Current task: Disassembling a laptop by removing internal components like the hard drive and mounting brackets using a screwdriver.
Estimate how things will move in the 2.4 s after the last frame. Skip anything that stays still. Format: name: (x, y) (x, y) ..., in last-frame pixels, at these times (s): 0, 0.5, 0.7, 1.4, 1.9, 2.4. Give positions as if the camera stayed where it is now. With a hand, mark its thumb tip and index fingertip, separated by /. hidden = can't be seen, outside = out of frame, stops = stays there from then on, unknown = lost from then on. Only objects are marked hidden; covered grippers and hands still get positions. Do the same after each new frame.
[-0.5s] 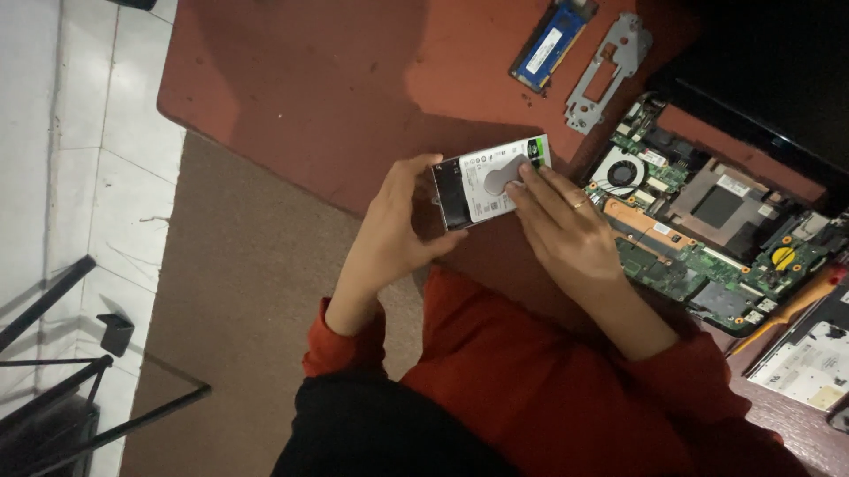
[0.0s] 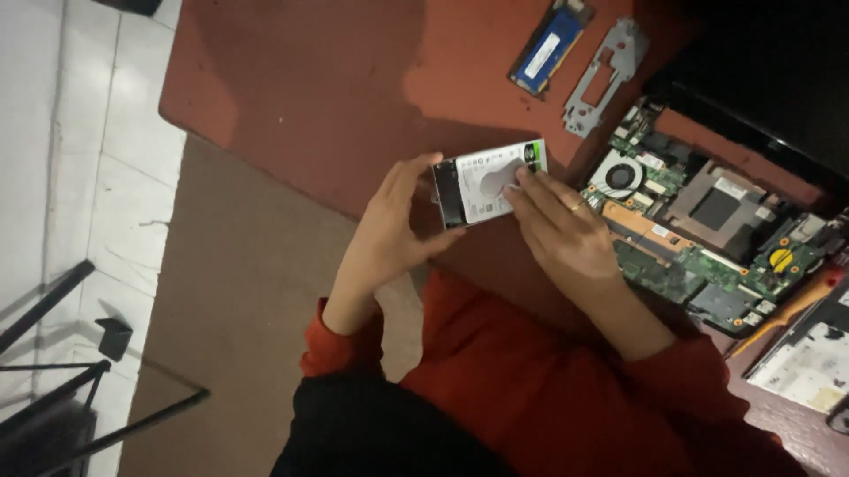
hard drive in clear enclosure: (491, 183) (489, 176) (489, 176) (432, 113) (445, 5) outside
left hand: (463, 235)/(440, 149) (455, 227)/(442, 145) (459, 228)/(448, 143) (427, 169)/(387, 95) (457, 64)/(390, 9) (480, 45)/outside
right hand: (514, 198)/(507, 184) (514, 197)/(504, 184) (514, 198)/(504, 185) (588, 209)/(578, 191) (641, 201)/(645, 174) (656, 202)/(658, 178)

